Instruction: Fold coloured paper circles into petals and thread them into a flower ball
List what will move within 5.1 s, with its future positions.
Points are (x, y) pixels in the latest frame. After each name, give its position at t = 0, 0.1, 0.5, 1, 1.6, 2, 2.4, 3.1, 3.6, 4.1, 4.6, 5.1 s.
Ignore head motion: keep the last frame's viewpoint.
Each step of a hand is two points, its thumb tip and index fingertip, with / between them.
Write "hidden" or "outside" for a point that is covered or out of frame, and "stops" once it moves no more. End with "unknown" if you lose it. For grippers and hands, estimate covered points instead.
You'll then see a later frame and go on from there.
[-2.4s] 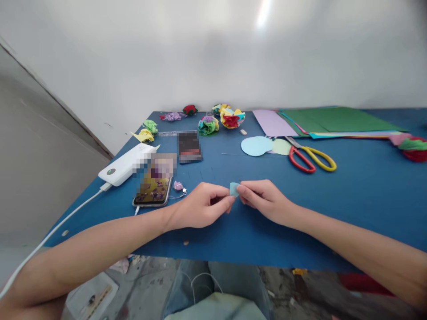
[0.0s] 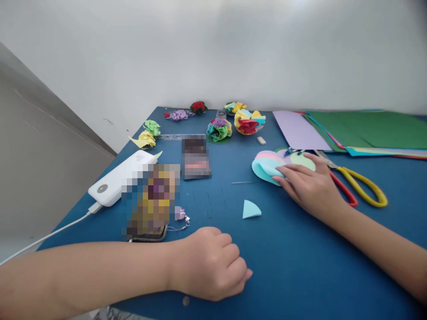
light blue paper circle: (268, 168) (269, 168) (261, 214) (241, 243) (243, 238) (243, 235) (242, 235) (243, 235) (244, 237) (245, 237) (244, 238) (247, 241)
left hand: (248, 274)/(228, 271) (248, 275)/(227, 272) (250, 315)/(226, 299) outside/(249, 296) (242, 282)/(246, 260) (241, 280)/(247, 258) (240, 279)/(245, 256) (239, 274)/(241, 259) (239, 275)/(235, 264) (238, 270)/(231, 258) (241, 277)/(230, 268) (236, 252)/(234, 246)
right hand: (278, 180)/(277, 175) (280, 180)/(278, 178) (286, 234)/(275, 228) (271, 265)/(258, 262) (261, 250)/(254, 241) (262, 247)/(253, 241) (262, 247)/(252, 240) (260, 272)/(248, 251) (264, 290)/(273, 269) (264, 268)/(269, 256) (265, 272)/(260, 259) (266, 250)/(258, 239)

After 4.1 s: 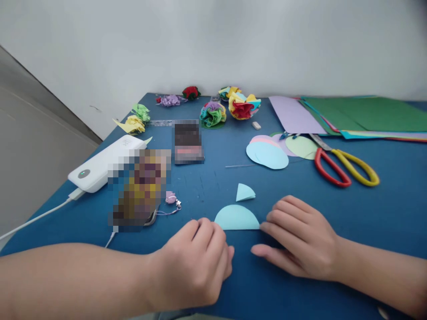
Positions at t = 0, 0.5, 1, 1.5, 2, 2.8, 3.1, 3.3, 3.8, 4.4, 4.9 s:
light blue paper circle: (237, 218) (236, 218) (239, 220) (245, 222) (240, 214) stops
left hand: (230, 251)/(222, 239) (232, 257)/(221, 249) (227, 233)/(226, 227) (232, 247)/(238, 236) (231, 252)/(244, 234) (236, 253)/(242, 232) (235, 255)/(241, 232) (237, 260)/(240, 232) (234, 263)/(241, 235) (230, 258)/(240, 238) (225, 256)/(222, 244)
right hand: (256, 247)/(262, 235) (257, 251)/(252, 239) (258, 230)/(250, 219) (258, 244)/(257, 242) (257, 232)/(255, 230) (256, 238)/(252, 232) (257, 239)/(253, 233) (257, 239)/(253, 234) (257, 238)/(252, 233) (255, 242)/(249, 231) (258, 258)/(274, 256)

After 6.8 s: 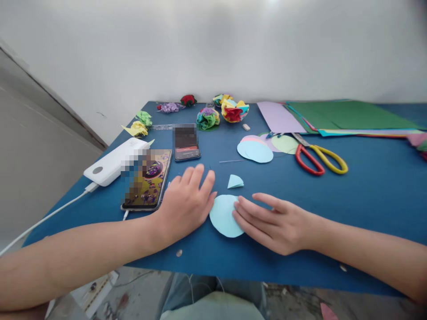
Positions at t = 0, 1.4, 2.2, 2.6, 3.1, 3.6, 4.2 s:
light blue paper circle: (228, 215) (228, 211) (230, 216) (230, 213) (228, 204) stops
left hand: (215, 194)/(214, 175) (154, 164)/(122, 166) (232, 237)/(217, 219) (223, 236)/(221, 230) (224, 236)/(232, 223) (226, 238)/(234, 215) (222, 227)/(227, 215)
right hand: (250, 228)/(238, 216) (249, 218)/(237, 212) (249, 227)/(238, 220) (248, 230)/(241, 226) (239, 203)/(245, 208) (239, 201)/(244, 206) (237, 209)/(243, 207)

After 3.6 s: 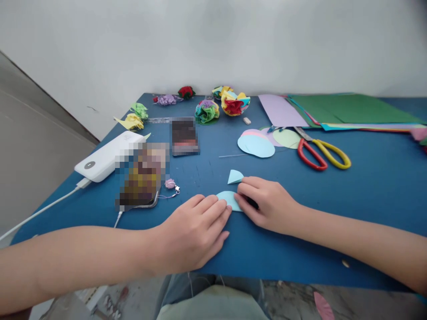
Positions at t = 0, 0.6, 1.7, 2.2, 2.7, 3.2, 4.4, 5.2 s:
left hand: (226, 235)/(234, 211) (222, 224)/(227, 211) (211, 191)/(196, 150) (209, 189)/(199, 152) (215, 197)/(213, 159) (224, 221)/(230, 214) (215, 205)/(215, 203) (216, 224)/(227, 210)
right hand: (239, 196)/(245, 202) (237, 205)/(243, 202) (241, 202)/(244, 204) (243, 203)/(244, 206) (244, 204)/(246, 206) (243, 225)/(244, 220) (243, 206)/(246, 212) (239, 199)/(244, 205)

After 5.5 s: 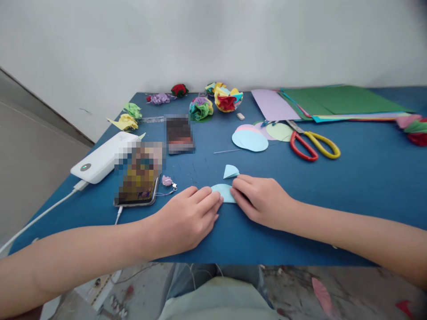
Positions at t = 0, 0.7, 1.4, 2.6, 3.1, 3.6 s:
light blue paper circle: (224, 193) (221, 194) (220, 194) (235, 193) (231, 184) (228, 183)
left hand: (215, 218)/(222, 204) (206, 193)/(194, 181) (150, 184)/(160, 146) (235, 202)/(233, 199) (233, 186)/(234, 188) (220, 180)/(220, 190)
right hand: (234, 193)/(240, 198) (237, 194)/(234, 189) (237, 194)/(233, 189) (250, 191)/(239, 192) (234, 176)/(229, 155) (241, 183)/(229, 174)

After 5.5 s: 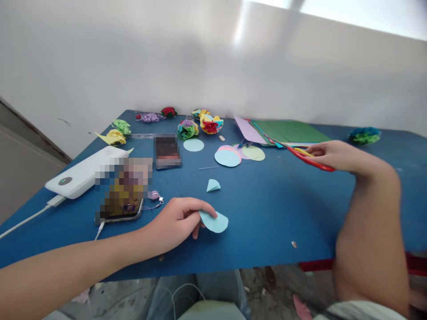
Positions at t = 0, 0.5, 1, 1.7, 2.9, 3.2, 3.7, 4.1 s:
light blue paper circle: (214, 221) (217, 224) (215, 224) (220, 271) (204, 195) (203, 199) (204, 196) (205, 194)
scissors with red and yellow handles: (300, 154) (247, 149) (216, 149) stops
left hand: (200, 214)/(215, 219) (200, 217)/(218, 222) (199, 220)/(219, 220) (199, 255)/(228, 274) (203, 190)/(203, 190) (203, 190)/(205, 194) (205, 194)/(206, 185) (206, 198)/(209, 185)
right hand: (302, 158)/(308, 160) (251, 154)/(253, 151) (220, 153)/(224, 151) (158, 201)/(130, 202) (209, 190)/(207, 195) (208, 193)/(206, 201) (211, 187)/(211, 196) (213, 184)/(216, 195)

